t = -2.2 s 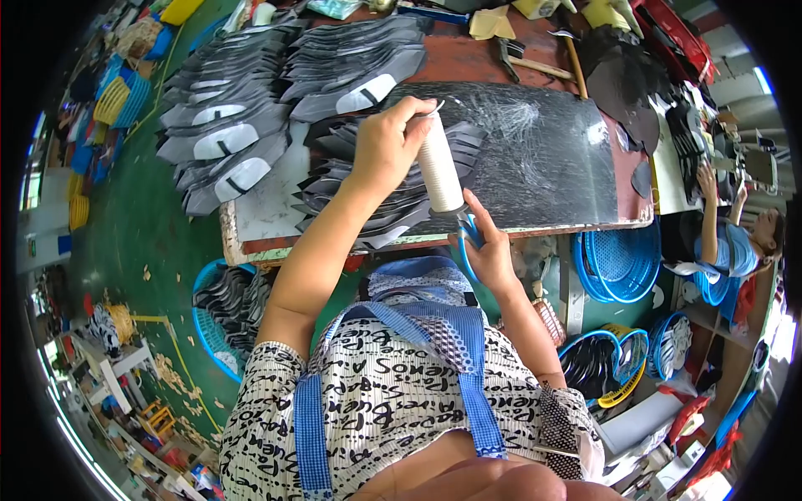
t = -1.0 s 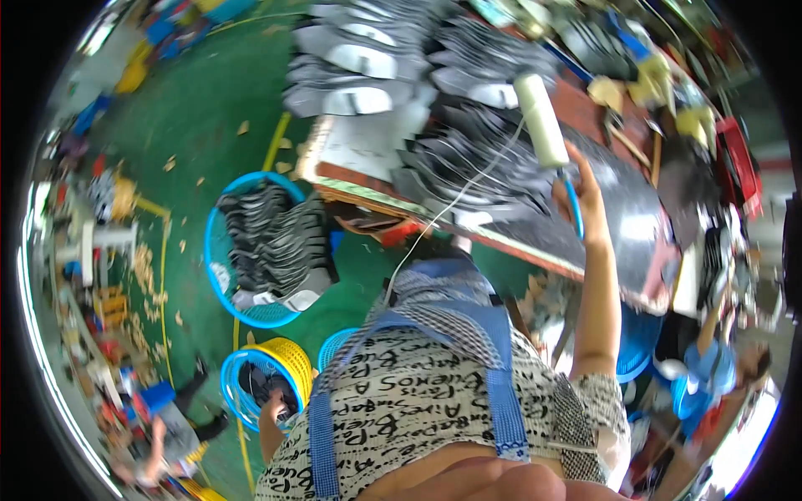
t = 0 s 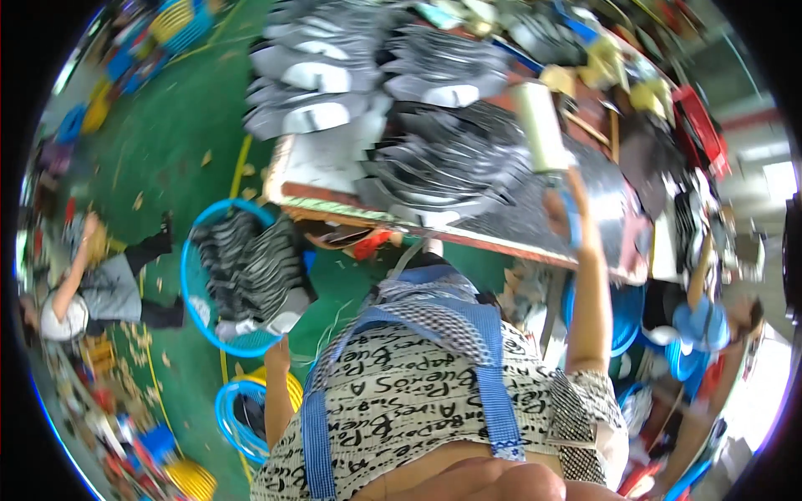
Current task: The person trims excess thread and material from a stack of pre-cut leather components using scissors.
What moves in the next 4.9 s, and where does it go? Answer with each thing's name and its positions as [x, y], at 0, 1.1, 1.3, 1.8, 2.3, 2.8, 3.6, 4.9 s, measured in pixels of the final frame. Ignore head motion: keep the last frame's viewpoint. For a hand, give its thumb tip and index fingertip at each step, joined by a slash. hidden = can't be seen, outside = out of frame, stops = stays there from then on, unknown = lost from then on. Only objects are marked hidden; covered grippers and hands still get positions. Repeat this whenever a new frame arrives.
white thread spool: [541, 128] [546, 167] [610, 178] [625, 194] stops
blue-handled scissors: [569, 210] [562, 248] [603, 250] [639, 214] [602, 251] [532, 196] [512, 179] [516, 178]
length of white thread: [403, 261] [480, 184] [513, 195] [566, 213] [572, 212] [506, 227] [451, 186] [445, 196]
left hand: [289, 333]/[288, 333] [435, 219]/[427, 171] [564, 202]/[563, 203] [538, 216]/[537, 219] [552, 212]/[549, 211] [512, 209]/[510, 209] [418, 165]/[418, 160] [417, 164]/[403, 162]
right hand: [542, 196]/[549, 167] [558, 241]/[550, 198] [602, 228]/[605, 213] [633, 218]/[633, 205] [608, 249]/[592, 251] [533, 212]/[527, 200] [501, 188]/[507, 174] [505, 189]/[518, 175]

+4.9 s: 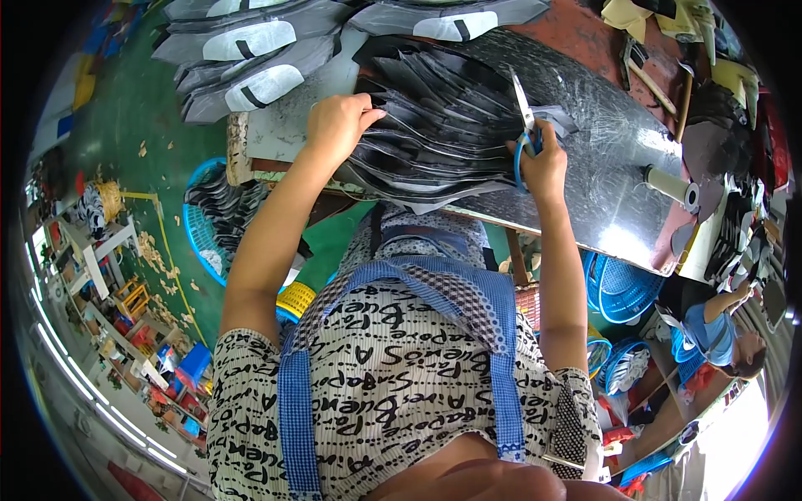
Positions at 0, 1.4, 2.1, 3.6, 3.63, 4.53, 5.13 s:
blue-handled scissors: [529, 129] [483, 97] [507, 119] [440, 111] [441, 111] [510, 117] [436, 103]
length of white thread: [432, 142] [452, 137] [445, 130] [372, 99] [367, 98] [444, 125] [366, 96]
left hand: [385, 114]/[366, 113] [436, 141]/[432, 138] [399, 115]/[381, 111] [364, 102]/[359, 95] [362, 103]/[355, 96] [394, 101]/[375, 98] [354, 93]/[349, 88]
right hand: [511, 142]/[532, 124] [450, 130]/[462, 97] [504, 138]/[511, 114] [456, 127]/[456, 107] [455, 128]/[456, 106] [510, 132]/[516, 114] [440, 122]/[455, 101]

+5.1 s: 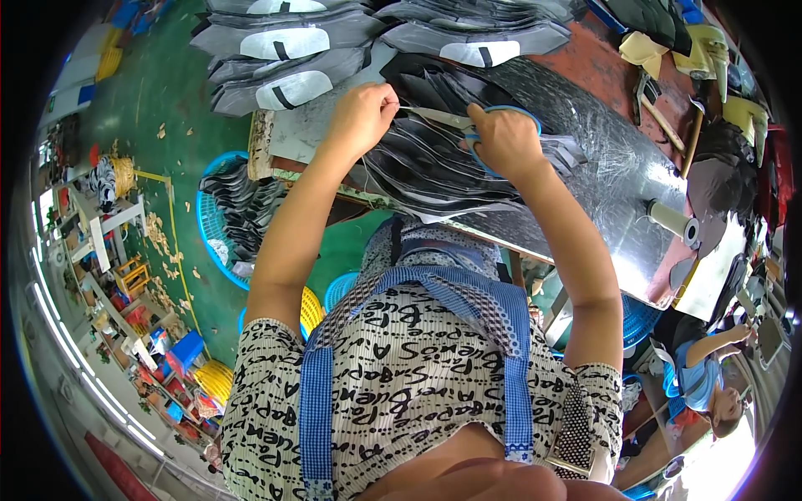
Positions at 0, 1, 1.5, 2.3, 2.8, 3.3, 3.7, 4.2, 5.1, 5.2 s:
blue-handled scissors: [466, 124] [540, 138] [483, 105] [541, 139] [514, 121] [537, 89] [561, 120] [550, 118] [497, 145] [491, 155]
length of white thread: [400, 109] [476, 123] [415, 94] [481, 129] [429, 84] [496, 97] [487, 102] [485, 113] hidden hidden
left hand: [393, 106]/[388, 100] [437, 91]/[421, 84] [410, 97]/[404, 90] [440, 107]/[431, 104] [426, 88]/[417, 79] [487, 99]/[486, 96] [441, 76]/[433, 71] [437, 88]/[422, 78] [460, 91]/[473, 72] [460, 95]/[468, 80]
right hand: [467, 142]/[483, 125] [533, 151]/[547, 136] [489, 121]/[498, 102] [533, 150]/[542, 135] [514, 139]/[526, 115] [507, 98]/[512, 88] [546, 137]/[558, 123] [538, 130]/[555, 118] [487, 163]/[501, 127] [486, 171]/[499, 136]

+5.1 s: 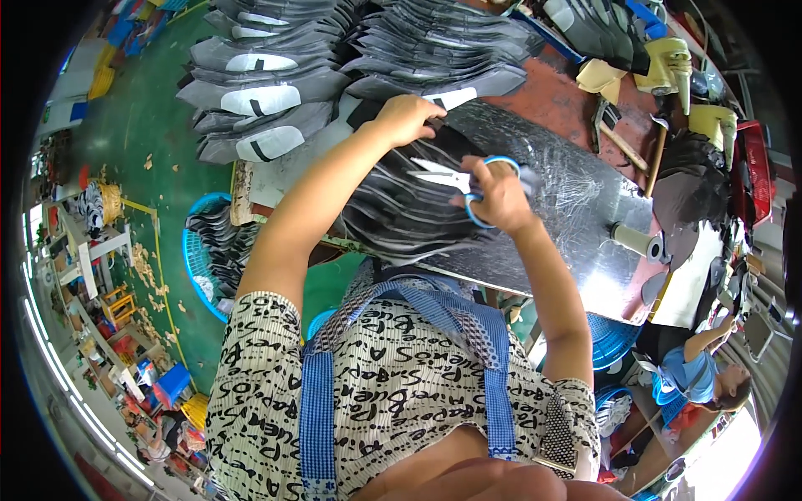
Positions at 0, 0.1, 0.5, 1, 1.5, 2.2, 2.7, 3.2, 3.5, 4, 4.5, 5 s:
blue-handled scissors: [464, 183] [458, 192] [509, 210] [490, 224] [655, 157] [486, 119] [496, 73] [460, 26] [476, 46] [444, 70] [448, 246] [466, 251]
stack of dark leather pieces: [420, 194] [420, 194] [418, 204] [421, 190] [601, 62] [584, 96] stops
stack of dark leather pieces: [439, 53] [439, 53] [439, 53] [439, 53] [439, 53] [439, 53] [405, 62] [408, 60] [407, 85] [391, 154] [393, 163] [393, 163]
single leather piece with white patch: [371, 113] [368, 119] [331, 85] [271, 134] [303, 129] [336, 158] [424, 134] [439, 137] [428, 162] [418, 242] [398, 252] [398, 252]
length of white thread: hidden hidden hidden hidden hidden [334, 198] [416, 224] [427, 209] [416, 229] [380, 243] [345, 257] [395, 261]
left hand: [431, 133]/[442, 113] [431, 136]/[438, 121] [317, 68]/[305, 65] [255, 151]/[254, 154] [276, 160]/[270, 157] [339, 165]/[341, 161] [418, 151]/[423, 158] [420, 141]/[417, 140] [430, 183]/[426, 179] [407, 241]/[408, 256] [351, 240]/[382, 231] [367, 269]/[377, 259]
right hand: [455, 200]/[466, 166] [454, 207]/[465, 174] [485, 230]/[506, 188] [490, 244]/[492, 196] [638, 147]/[667, 123] [459, 141]/[470, 115] [492, 88]/[497, 69] [450, 34]/[459, 15] [459, 56]/[462, 39] [437, 89]/[444, 64] [422, 277]/[433, 242] [435, 247]/[452, 224]

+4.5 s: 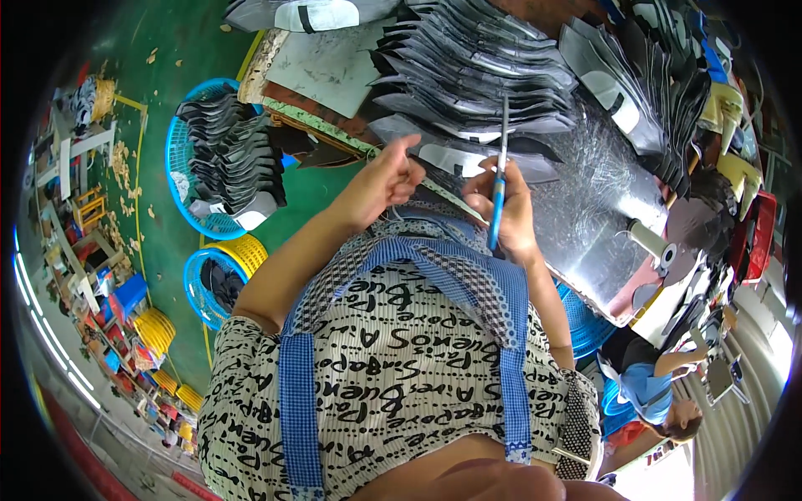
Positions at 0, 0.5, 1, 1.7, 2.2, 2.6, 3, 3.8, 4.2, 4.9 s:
blue-handled scissors: [500, 175] [525, 184] [535, 153] [510, 147] [451, 133] [517, 151] [547, 146] [543, 123] [500, 118] [559, 106]
length of white thread: [373, 158] [440, 173] [458, 137] [452, 136] [381, 115] [450, 135] [475, 145] [463, 135] [394, 107] [488, 115]
left hand: [392, 136]/[420, 142] [406, 173]/[415, 167] [411, 125]/[391, 122] [409, 122]/[389, 120] [385, 118]/[378, 115] [413, 143]/[408, 143] [435, 141]/[431, 141] [413, 117]/[395, 116] [393, 109]/[381, 102] [458, 120]/[451, 117]
right hand: [464, 200]/[480, 168] [493, 170]/[516, 152] [511, 150]/[536, 144] [495, 157]/[515, 135] [462, 147]/[466, 126] [495, 168]/[518, 152] [518, 146]/[536, 144] [521, 125]/[544, 115] [506, 138]/[512, 106] [524, 115]/[540, 104]

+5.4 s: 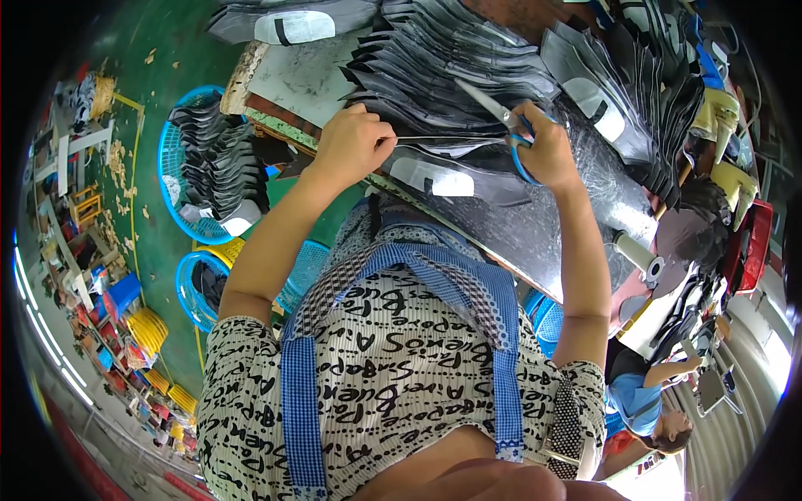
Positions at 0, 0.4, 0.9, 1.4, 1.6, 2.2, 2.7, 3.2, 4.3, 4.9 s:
white thread spool: [639, 258] [639, 258] [639, 258] [639, 258] [639, 258] [639, 258] [624, 253] [564, 215] [616, 228] [375, 128]
blue-handled scissors: [511, 123] [507, 115] [459, 114] [499, 91] [541, 119] [630, 281] [599, 286] [519, 281] [571, 277] [434, 221]
length of white thread: [445, 138] [450, 128] [388, 105] [460, 110] [474, 124] hidden hidden hidden hidden hidden
left hand: [393, 137]/[388, 134] [401, 112]/[384, 114] [383, 103]/[375, 103] [455, 113]/[456, 112] [433, 115]/[429, 114] [427, 229]/[419, 235] [434, 220]/[444, 206] [538, 187]/[543, 174] [181, 197]/[178, 188] [299, 163]/[319, 160]
right hand: [513, 135]/[516, 116] [510, 126]/[512, 110] [468, 132]/[470, 104] [464, 112]/[479, 96] [515, 131]/[527, 118] [617, 283]/[631, 274] [598, 273]/[617, 264] [517, 255]/[556, 217] [578, 246]/[593, 217] [410, 199]/[435, 134]

